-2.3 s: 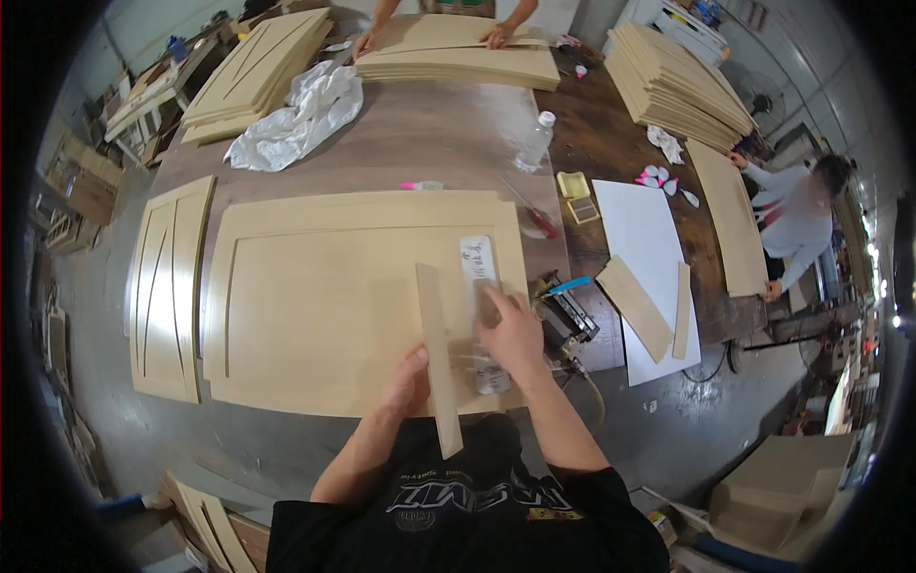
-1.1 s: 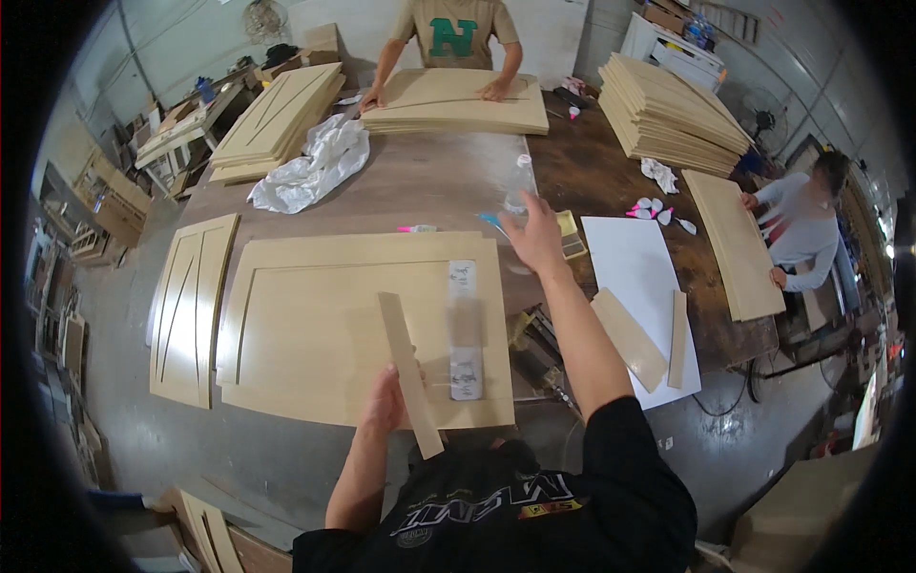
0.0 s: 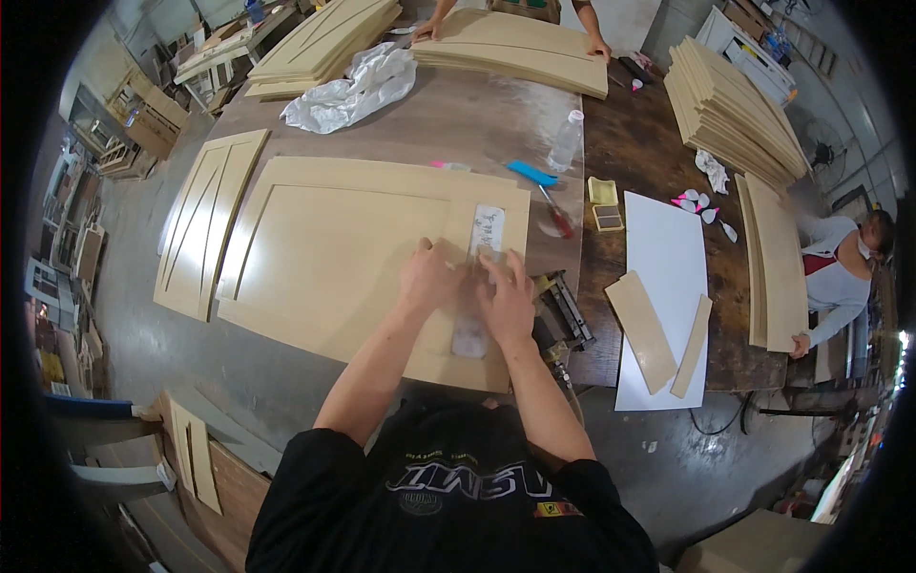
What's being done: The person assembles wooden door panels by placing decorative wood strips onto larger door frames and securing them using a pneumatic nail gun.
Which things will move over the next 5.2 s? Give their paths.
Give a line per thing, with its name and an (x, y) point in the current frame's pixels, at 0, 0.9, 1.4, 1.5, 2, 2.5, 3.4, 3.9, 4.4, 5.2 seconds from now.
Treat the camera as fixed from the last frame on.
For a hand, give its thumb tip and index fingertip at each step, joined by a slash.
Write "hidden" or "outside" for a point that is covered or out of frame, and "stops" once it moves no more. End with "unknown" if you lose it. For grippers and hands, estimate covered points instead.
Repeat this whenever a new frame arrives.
thin wood strip: (447, 279) (452, 271) stops
yellow and black pneumatic nail gun: (558, 312) (558, 312) (558, 312) (558, 312) (558, 312) (567, 311) (499, 202) (503, 204) (501, 208) (474, 339)
left hand: (462, 264)/(449, 250) (458, 297)/(458, 261) (465, 295)/(464, 260) (457, 298)/(459, 258) (455, 273)/(478, 204) (465, 258)/(453, 200) unknown
right hand: (480, 282)/(488, 256) (481, 281)/(488, 255) (482, 277)/(488, 251) (480, 277)/(486, 249) (483, 284)/(491, 256) (541, 316)/(565, 289) (477, 198)/(484, 196) (479, 195)/(496, 211) (484, 199)/(487, 178) (456, 364)/(454, 314)

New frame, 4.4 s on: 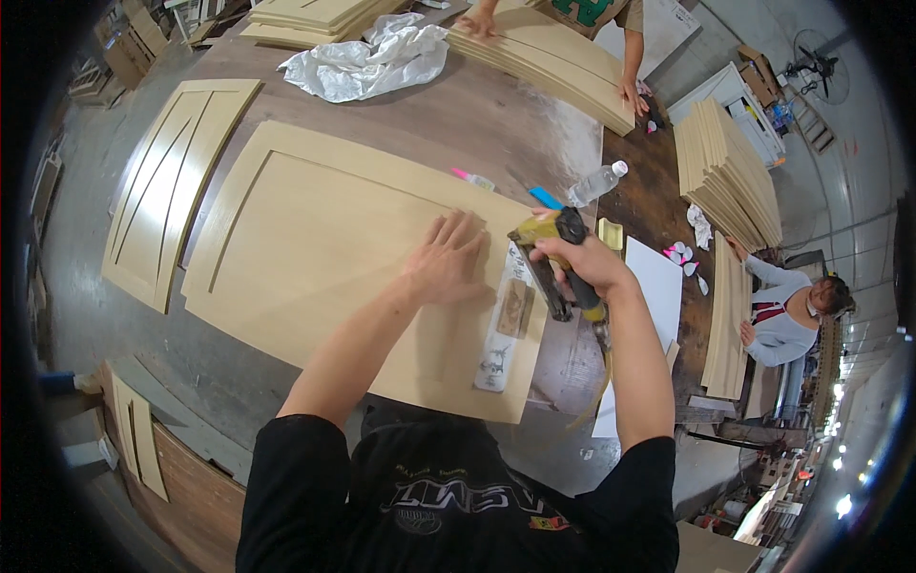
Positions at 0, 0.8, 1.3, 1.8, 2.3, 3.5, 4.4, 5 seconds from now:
light wooden door panel: (368, 268) (368, 268) (368, 268) (368, 268) (368, 268) (430, 184) (378, 354) (296, 553)
yellow and black pneumatic nail gun: (554, 258) (509, 385) (511, 386) (583, 374) (545, 339) stops
left hand: (481, 286)/(481, 228) (445, 394)/(460, 330) (447, 394)/(461, 329) (446, 387)/(458, 328) (442, 377)/(458, 332) (383, 200)/(408, 152) (320, 451)/(312, 439) outside
right hand: (540, 245)/(535, 216) (492, 410)/(489, 357) (494, 407)/(490, 350) (568, 371)/(586, 332) (503, 324)/(524, 293) (576, 311)/(586, 293) (499, 417)/(495, 405) (343, 544)/(348, 539)

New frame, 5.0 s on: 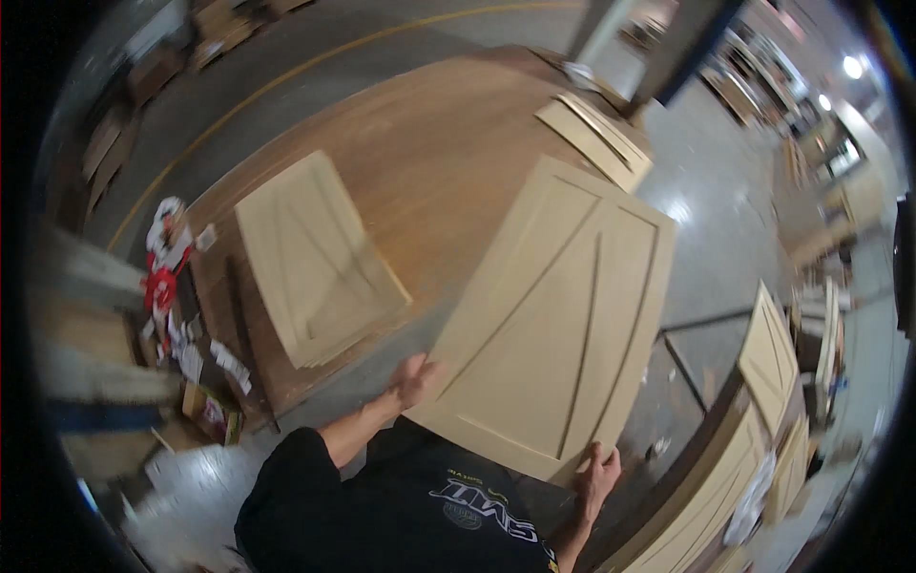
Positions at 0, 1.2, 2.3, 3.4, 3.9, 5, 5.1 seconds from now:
light wooden door panel: (551, 322) (308, 245) (318, 282) (345, 231) (345, 231) hidden hidden
light wooden door panel: (701, 501) (701, 501) (701, 501) (701, 501) (745, 523) (745, 536) (739, 542)
left hand: (442, 367)/(440, 370) (301, 352)/(286, 352) (327, 399)/(316, 399) (351, 372)/(343, 365) (624, 442)/(638, 433) (816, 392)/(813, 388) (804, 416)/(796, 419)
right hand: (599, 442)/(595, 445) (430, 325)/(445, 315) (416, 336)/(426, 342) (472, 373)/(479, 366) (651, 566)/(655, 570) outside outside

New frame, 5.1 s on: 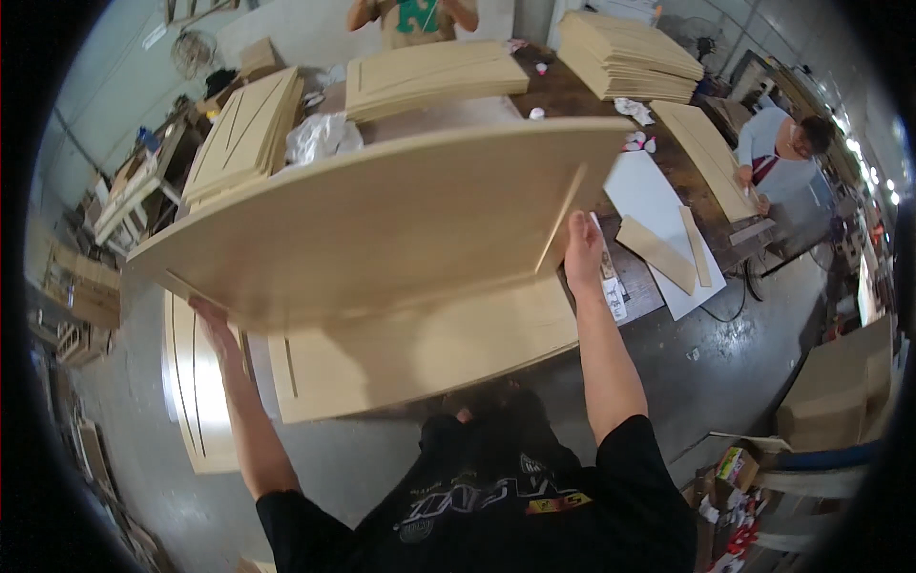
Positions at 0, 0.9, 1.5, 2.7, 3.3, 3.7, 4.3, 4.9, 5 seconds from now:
light wooden door panel: (394, 229) (439, 311) (431, 319) stops
thin wood strip: (696, 246) (696, 246) (696, 246) (599, 263) (565, 270) (564, 289) (521, 283) (505, 292) (506, 291)
white spacer template with wooden handle: (608, 272) (584, 250) (550, 271) (560, 277) (560, 277) (560, 277) (560, 277) (541, 278) (541, 277)
left hand: (183, 311)/(196, 291) (512, 353)/(508, 326) (514, 348)/(503, 322) (638, 266)/(628, 251) (619, 292)/(604, 264) (600, 292)/(578, 265) (549, 292)/(523, 267) (520, 292)/(499, 282) (518, 292)/(499, 281)
right hand: (571, 215)/(564, 208) (581, 263)/(584, 244) (559, 277)/(562, 255) (649, 311)/(648, 278) (624, 332)/(608, 325) (627, 329)/(607, 324) (586, 329)/(563, 335) (528, 275)/(523, 251) (528, 275)/(523, 252)

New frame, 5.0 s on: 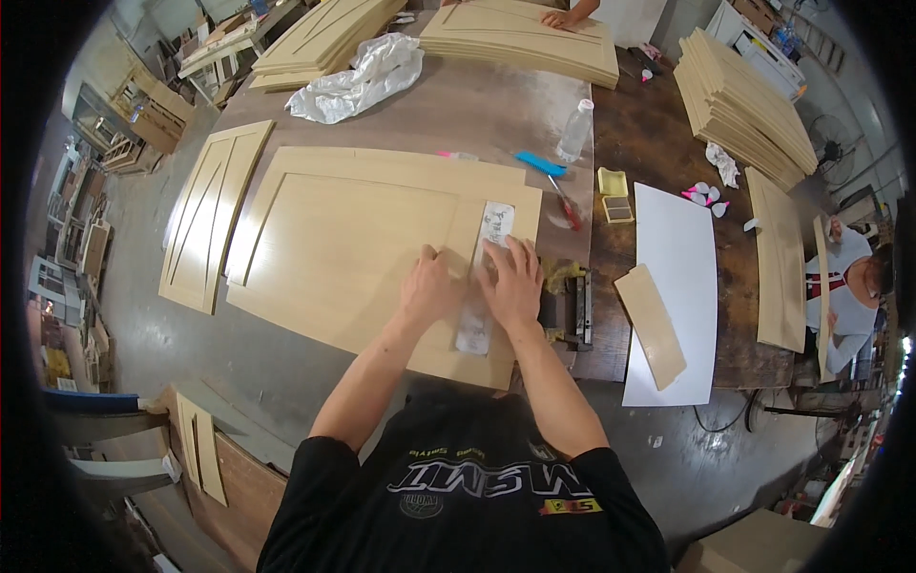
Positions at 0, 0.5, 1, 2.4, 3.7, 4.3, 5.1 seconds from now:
yellow and black pneumatic nail gun: (568, 302) (568, 302) (568, 302) (568, 302) (506, 207) (492, 200) (465, 302)
left hand: (460, 278)/(451, 258) (464, 281)/(447, 250) (461, 271)/(457, 237) (463, 305)/(452, 233) (452, 295)/(451, 248) (452, 296)/(451, 249) (442, 328)/(446, 278)
right hand: (481, 268)/(488, 243) (481, 271)/(486, 242) (500, 249)/(530, 226) (483, 266)/(493, 192) (504, 200)/(508, 186) (488, 195)/(491, 181) (496, 323)/(499, 277)

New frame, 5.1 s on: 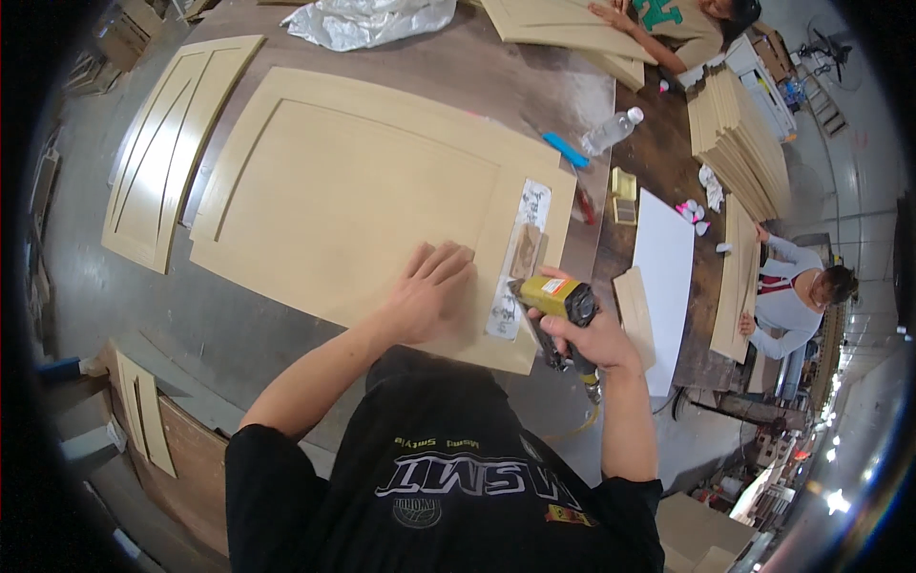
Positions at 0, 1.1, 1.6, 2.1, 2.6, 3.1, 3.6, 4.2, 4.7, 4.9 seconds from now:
light wooden door panel: (379, 218) (379, 218) (379, 218) (379, 218) (379, 218) (379, 218) (445, 133) (374, 261) (352, 349) (303, 418)
white spacer template with wooden handle: (521, 256) (521, 256) (521, 256) (521, 256) (538, 256) (580, 294) (567, 339) (567, 339) (567, 339) hidden
yellow and black pneumatic nail gun: (555, 315) (522, 338) (580, 328) (567, 299) (567, 299) (567, 299) (567, 299) (567, 299) hidden hidden
left hand: (461, 313)/(470, 259) (454, 338)/(473, 278) (455, 334)/(470, 275) (455, 324)/(467, 277) (458, 321)/(469, 272) (423, 340)/(449, 318) (399, 207)/(376, 127) (301, 395)/(294, 376) (378, 518)/(365, 504) (392, 564)/(383, 553)
right hand: (547, 325)/(545, 274) (502, 357)/(502, 306) (565, 333)/(579, 288) (534, 269)/(554, 246) (519, 269)/(535, 236) (560, 316)/(586, 287) (611, 260)/(621, 223) (482, 398)/(473, 397) (497, 376)/(488, 368) (417, 428)/(418, 422)

